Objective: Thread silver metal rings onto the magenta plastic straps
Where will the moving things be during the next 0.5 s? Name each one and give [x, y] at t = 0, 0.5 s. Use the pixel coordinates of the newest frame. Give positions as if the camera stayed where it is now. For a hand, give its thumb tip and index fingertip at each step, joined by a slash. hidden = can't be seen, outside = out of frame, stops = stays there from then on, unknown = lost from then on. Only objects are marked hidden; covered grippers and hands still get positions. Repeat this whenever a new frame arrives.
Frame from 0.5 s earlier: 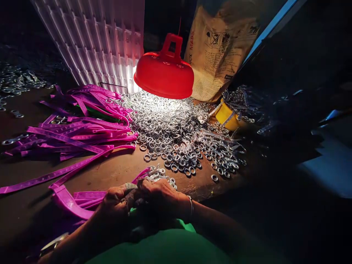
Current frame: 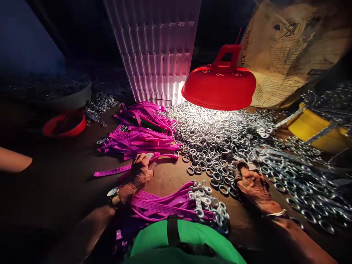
left hand: [153, 164]/[153, 155] [166, 156]/[167, 158]

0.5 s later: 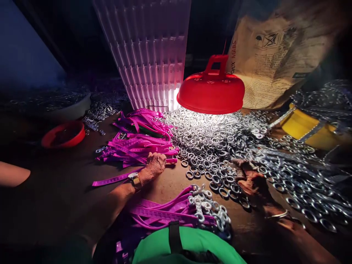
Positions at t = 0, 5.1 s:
magenta plastic strap: [149, 156] [153, 199]
right hand: [240, 177]/[229, 169] [180, 177]/[178, 175]

